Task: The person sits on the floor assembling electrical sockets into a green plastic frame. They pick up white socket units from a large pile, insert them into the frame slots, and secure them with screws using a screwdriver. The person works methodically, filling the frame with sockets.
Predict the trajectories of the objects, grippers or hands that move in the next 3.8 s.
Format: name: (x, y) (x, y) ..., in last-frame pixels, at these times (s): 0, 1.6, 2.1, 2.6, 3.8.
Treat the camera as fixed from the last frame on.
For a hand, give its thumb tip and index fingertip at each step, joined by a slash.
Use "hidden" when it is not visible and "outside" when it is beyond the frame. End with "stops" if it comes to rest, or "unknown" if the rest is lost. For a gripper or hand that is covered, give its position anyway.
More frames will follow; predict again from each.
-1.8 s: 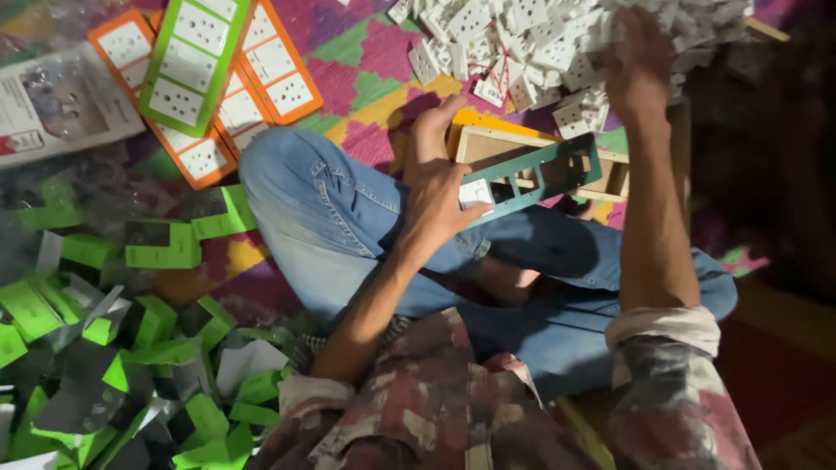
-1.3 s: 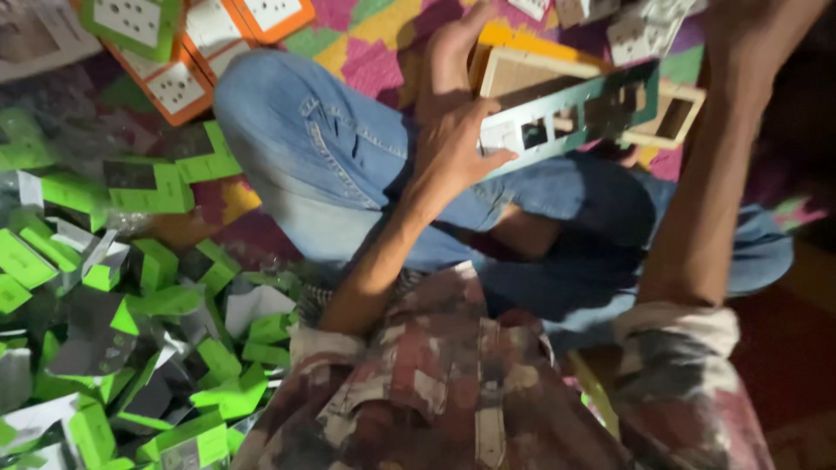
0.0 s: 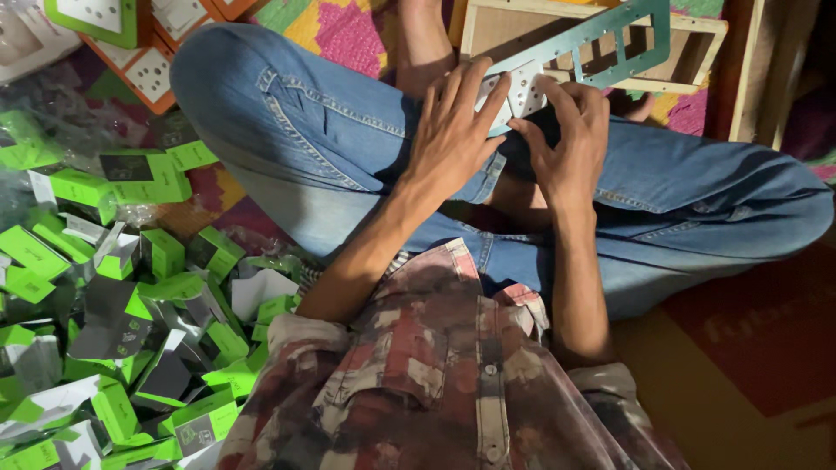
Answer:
left hand: (500, 140)/(505, 74) (516, 134)/(510, 49) (516, 132)/(510, 52) (514, 140)/(499, 55) (504, 130)/(513, 74)

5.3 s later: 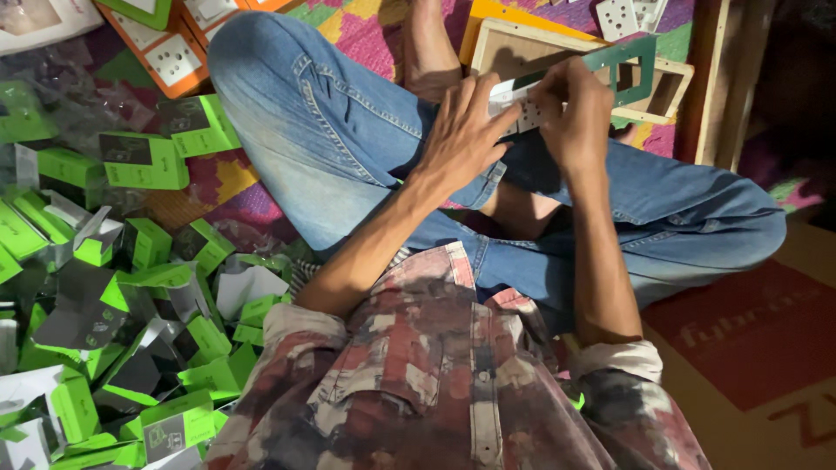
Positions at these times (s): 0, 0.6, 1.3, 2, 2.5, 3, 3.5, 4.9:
dark green plastic socket frame: (555, 86) (556, 87) (554, 93) (498, 1) outside outside (513, 1) (534, 25)
white socket unit: (526, 111) (526, 112) (530, 103) (493, 34) (493, 26) (507, 21) (506, 34) (527, 52)
left hand: (504, 148)/(517, 103) (503, 150)/(520, 95) (518, 141)/(527, 82) (468, 52)/(496, 53) (462, 32)/(505, 45) (474, 23)/(517, 35) (470, 45)/(512, 47) (491, 63)/(530, 72)
right hand: (543, 91)/(550, 82) (541, 89)/(554, 79) (614, 92)/(625, 94) unknown

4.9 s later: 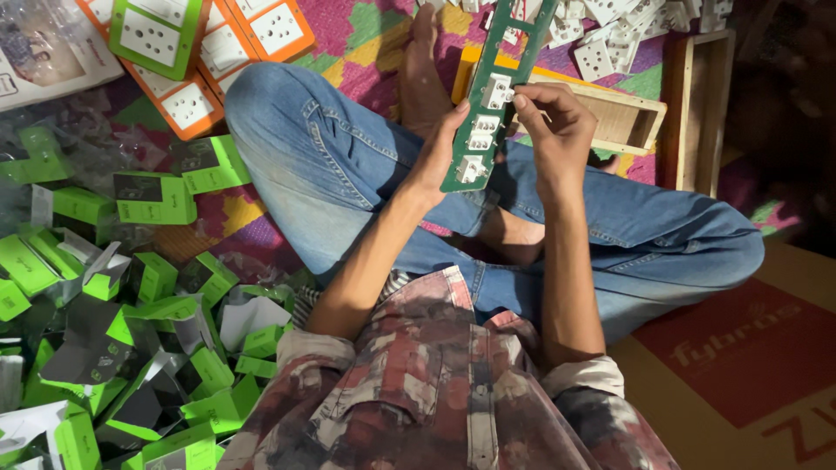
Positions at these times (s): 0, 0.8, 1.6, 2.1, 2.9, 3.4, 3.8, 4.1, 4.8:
left hand: (463, 101)/(501, 108) (466, 102)/(502, 111) (464, 103)/(503, 111) (466, 104)/(505, 113) (466, 105)/(505, 111) (468, 106)/(506, 114) (471, 108)/(503, 119) (482, 112)/(505, 104) (466, 107)/(499, 116)

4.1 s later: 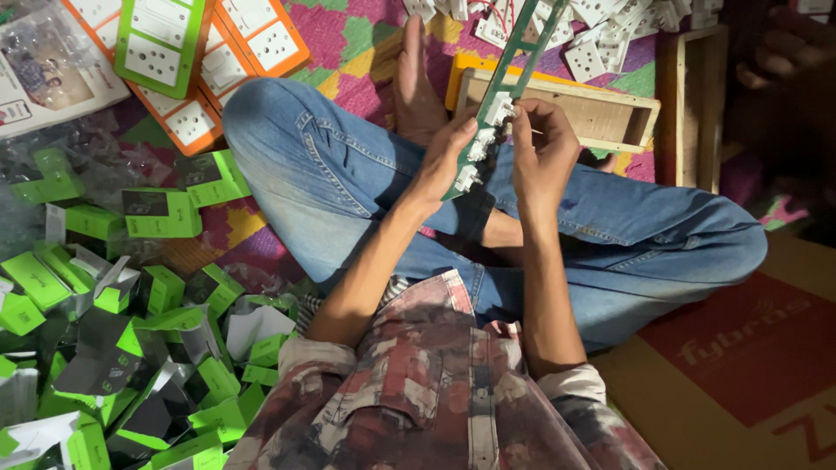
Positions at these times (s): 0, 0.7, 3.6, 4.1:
dark green plastic socket frame: (503, 81) (498, 78) (452, 147) (515, 53)
white socket unit: (498, 108) (491, 104) hidden (515, 59)
left hand: (473, 119)/(497, 109) (459, 114)/(492, 122) (391, 95)/(471, 113) (470, 68)/(526, 78)
right hand: (518, 110)/(518, 107) (511, 116)/(515, 102) (476, 212)/(487, 192) (529, 185)/(538, 181)

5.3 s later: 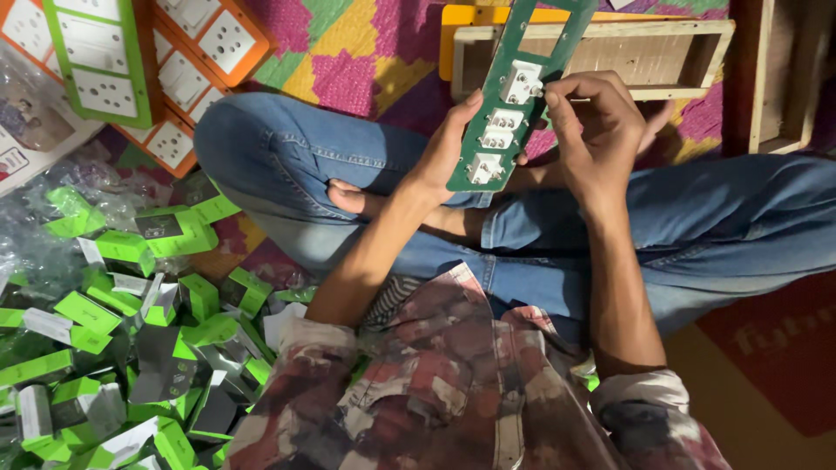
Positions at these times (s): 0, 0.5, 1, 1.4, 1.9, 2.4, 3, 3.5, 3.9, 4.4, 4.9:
right hand: (552, 95)/(556, 90) (554, 98)/(563, 91) (551, 92)/(559, 85) (549, 94)/(556, 87) (551, 96)/(558, 93) (557, 96)/(561, 90) (554, 98)/(559, 94) (562, 98)/(565, 94) (559, 97)/(564, 93) (549, 110)/(558, 111) (547, 113)/(564, 111)

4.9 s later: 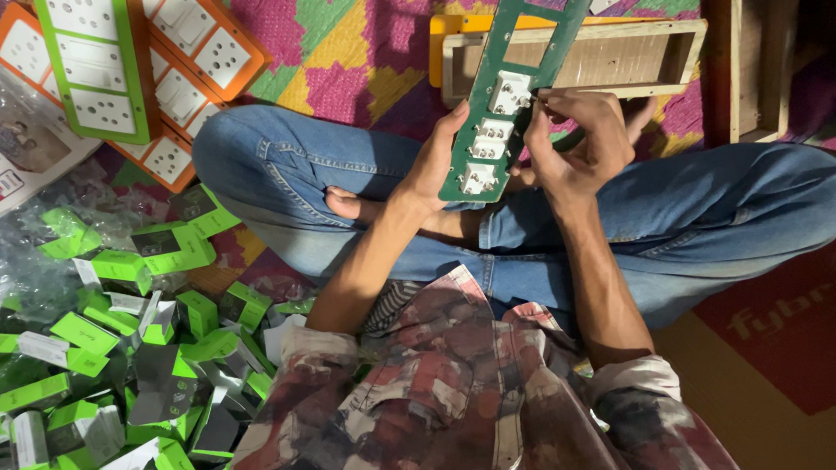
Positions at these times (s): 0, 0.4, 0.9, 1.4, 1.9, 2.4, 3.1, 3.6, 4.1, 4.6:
dark green plastic socket frame: (519, 64) (519, 64) (517, 62) (520, 66) (518, 64) (503, 52) (497, 45) (492, 47) stops
white socket unit: (511, 93) (511, 93) (509, 90) (511, 95) (510, 93) (497, 81) (491, 74) (487, 75) stops
left hand: (462, 102)/(511, 111) (462, 102)/(512, 112) (459, 101)/(511, 111) (462, 103)/(514, 113) (459, 99)/(515, 112) (447, 91)/(507, 104) (439, 87)/(503, 96) (436, 87)/(500, 96) (437, 88)/(499, 97) (436, 91)/(489, 87)
right hand: (535, 112)/(551, 110) (531, 111)/(541, 102) (532, 104)/(537, 101) (532, 99)/(547, 100) (529, 106)/(543, 95) (518, 110)/(541, 88) (518, 110)/(534, 87) (519, 109)/(540, 94) (513, 109)/(534, 95) (509, 110)/(530, 91)

